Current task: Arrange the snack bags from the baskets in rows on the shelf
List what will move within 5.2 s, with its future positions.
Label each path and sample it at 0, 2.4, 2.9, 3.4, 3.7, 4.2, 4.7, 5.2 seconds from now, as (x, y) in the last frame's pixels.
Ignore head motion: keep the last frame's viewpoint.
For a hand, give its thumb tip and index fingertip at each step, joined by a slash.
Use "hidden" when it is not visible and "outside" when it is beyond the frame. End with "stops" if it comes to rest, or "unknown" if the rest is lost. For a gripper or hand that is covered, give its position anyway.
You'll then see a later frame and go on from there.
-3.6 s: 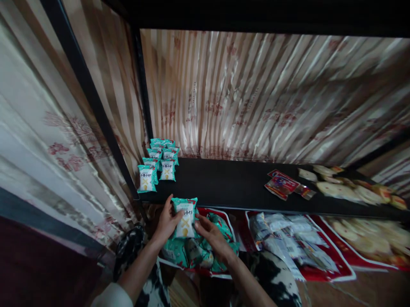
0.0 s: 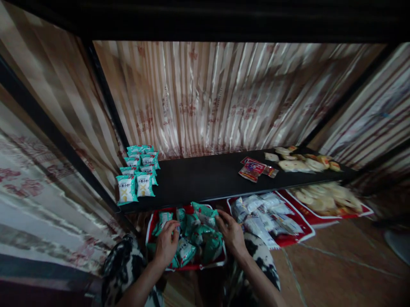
teal and white snack bag: hidden hidden hidden hidden hidden hidden (171, 241) (184, 218)
right hand: (216, 217)/(214, 212) (171, 158)/(173, 157) (169, 159)/(169, 158) (172, 161)/(174, 159) (184, 180)/(184, 177) (183, 233)/(179, 229) (185, 230)/(182, 228) (195, 211)/(186, 218)

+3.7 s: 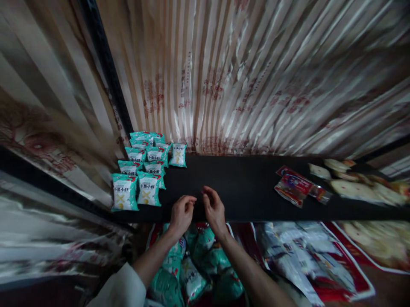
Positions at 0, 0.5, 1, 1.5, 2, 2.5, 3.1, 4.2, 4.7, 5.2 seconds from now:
teal and white snack bag: hidden hidden (179, 287) (203, 266) (214, 274) (212, 289) (206, 204) (179, 162) stops
left hand: (190, 204)/(197, 202) outside/(184, 270) (175, 302)/(174, 280) (197, 297)/(195, 264) outside/(216, 282) (198, 288)/(202, 245) (195, 200)/(196, 194) (180, 177)/(179, 169) stops
right hand: (205, 195)/(203, 189) (195, 272)/(188, 260) (203, 283)/(196, 270) (224, 264)/(206, 264) (225, 269)/(214, 250) (237, 277)/(212, 260) (215, 212)/(210, 208) (181, 167)/(185, 167) stops

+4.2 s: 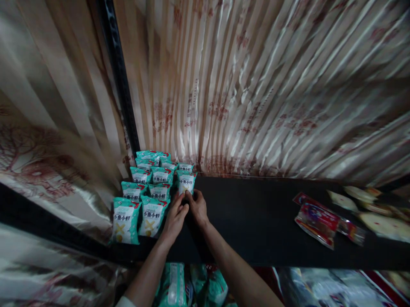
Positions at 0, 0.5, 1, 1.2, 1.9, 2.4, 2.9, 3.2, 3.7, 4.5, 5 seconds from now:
teal and white snack bag: (174, 284) (174, 284) (174, 284) (174, 284) (174, 283) (174, 291) outside outside (214, 261) (185, 197) (183, 196)
left hand: (188, 204)/(186, 194) (186, 204)/(184, 193) (185, 204)/(185, 194) (187, 210)/(189, 201) outside/(171, 279) outside/(175, 282) outside outside outside/(201, 272) (185, 231)/(185, 212) (183, 228)/(182, 210)
right hand: (188, 191)/(192, 190) (186, 190)/(190, 188) (186, 193)/(191, 187) (201, 209)/(204, 200) outside/(189, 294) outside/(184, 299) outside outside (224, 277)/(215, 259) (189, 200)/(189, 193) (187, 198)/(192, 190)

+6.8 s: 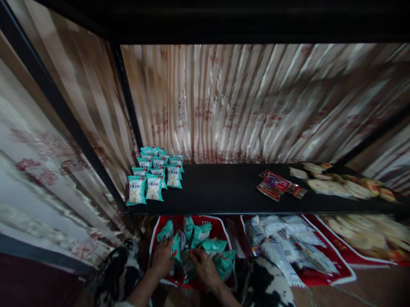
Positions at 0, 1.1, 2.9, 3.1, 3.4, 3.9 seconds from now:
teal and white snack bag: (176, 248) (181, 223) (173, 185) stops
left hand: (172, 259)/(174, 237) (172, 212)/(175, 213) (170, 201)/(171, 190) (170, 202)/(171, 191) (176, 212)/(183, 205) (192, 244)/(194, 228)
right hand: (190, 252)/(187, 256) (186, 233)/(186, 225) (176, 194)/(176, 188) (177, 195)/(179, 187) (197, 204)/(197, 200) (208, 242)/(205, 234)

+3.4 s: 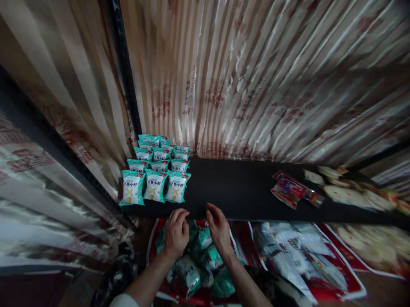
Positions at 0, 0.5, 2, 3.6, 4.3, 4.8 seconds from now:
teal and white snack bag: hidden hidden (201, 285) (221, 222) (187, 203) (180, 195)
left hand: (182, 221)/(190, 213) (198, 257)/(200, 238) (196, 257)/(188, 260) (209, 239)/(205, 228) (176, 225)/(176, 209) (163, 213)/(164, 200)
right hand: (208, 212)/(207, 206) (218, 256)/(213, 245) (225, 292)/(217, 269) (226, 235)/(222, 223) (190, 214)/(194, 199) (183, 205)/(189, 193)

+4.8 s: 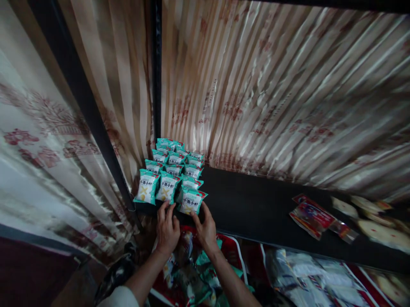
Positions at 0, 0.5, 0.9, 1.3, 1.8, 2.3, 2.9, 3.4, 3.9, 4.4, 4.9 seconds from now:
teal and white snack bag: (167, 188) (169, 188) (169, 188) (169, 189) (170, 188) (170, 186) (171, 183) (170, 183) (170, 180) stops
teal and white snack bag: (190, 202) (189, 206) (189, 207) (189, 206) (189, 208) (189, 207) (190, 207) (191, 207) (169, 200) (168, 198) (166, 196)
left hand: (173, 217)/(175, 205) (172, 197)/(163, 185) (170, 196)/(162, 184) (170, 197)/(163, 185) (170, 195)/(164, 184) (170, 194)/(164, 183) (172, 190)/(165, 180) (167, 195)/(165, 183) (148, 196)/(143, 185) (148, 194)/(139, 183) (149, 194)/(138, 184)
right hand: (193, 212)/(200, 202) (190, 215)/(197, 204) (190, 216)/(197, 206) (190, 216)/(196, 205) (190, 216)/(197, 207) (190, 216)/(197, 207) (190, 217)/(197, 208) (188, 218)/(196, 207) (170, 210)/(179, 198) (170, 207)/(179, 197) (166, 206)/(175, 195)

